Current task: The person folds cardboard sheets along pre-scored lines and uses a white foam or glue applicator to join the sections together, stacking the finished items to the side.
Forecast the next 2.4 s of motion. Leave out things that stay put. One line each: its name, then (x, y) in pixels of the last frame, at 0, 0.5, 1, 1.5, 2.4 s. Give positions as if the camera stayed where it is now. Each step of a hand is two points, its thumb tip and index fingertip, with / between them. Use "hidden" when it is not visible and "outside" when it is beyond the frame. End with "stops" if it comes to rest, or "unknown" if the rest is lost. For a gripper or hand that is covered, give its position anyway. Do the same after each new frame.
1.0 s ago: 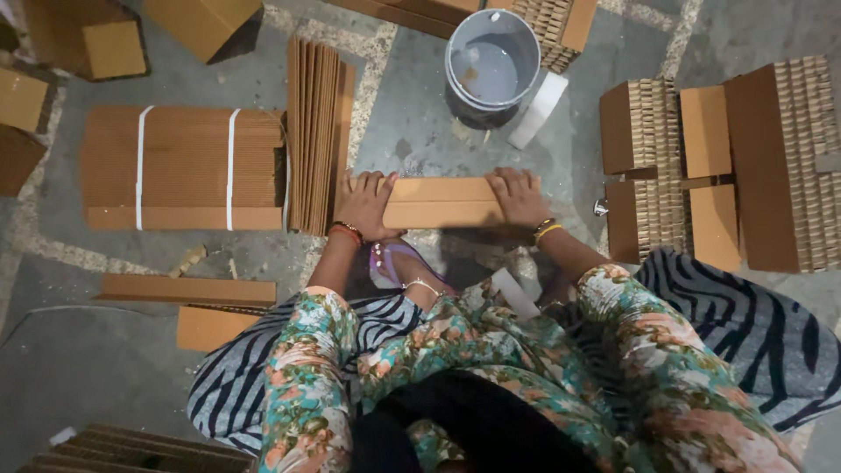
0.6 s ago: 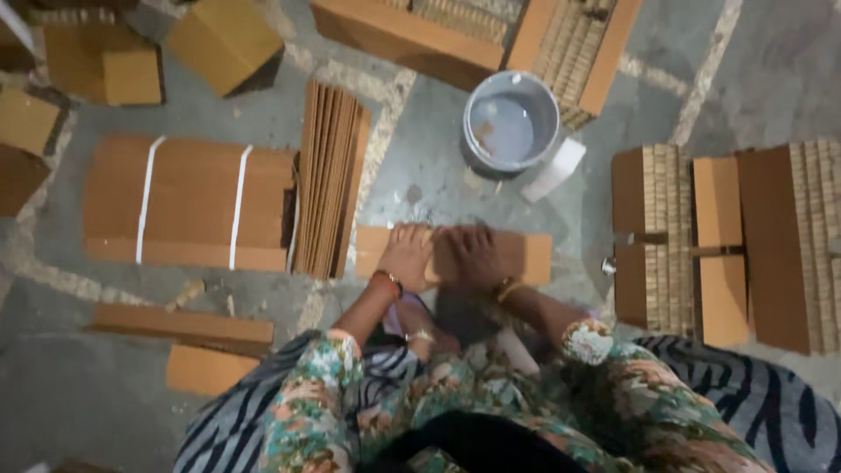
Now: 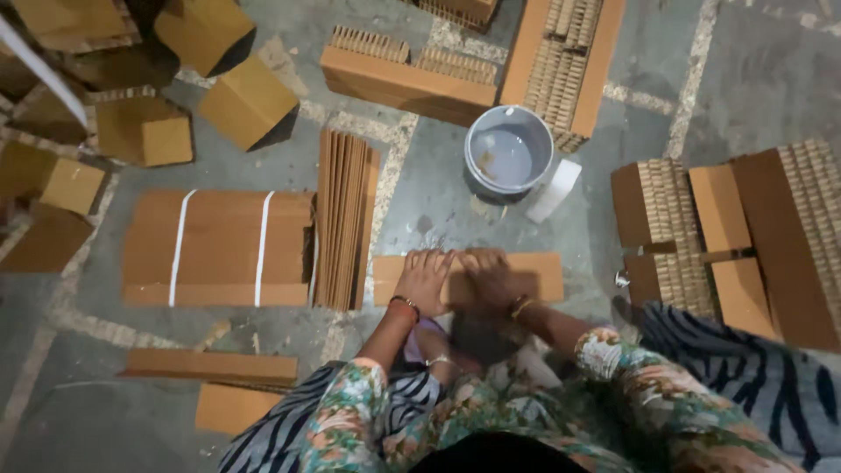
left hand: (452, 303)/(449, 248) (424, 312)/(412, 252) (421, 297)/(415, 244) (423, 296)/(417, 244) (453, 313)/(446, 257)
right hand: (462, 299)/(461, 258) (491, 305)/(495, 251) (498, 301)/(501, 244) (500, 294)/(503, 244) (456, 310)/(463, 261)

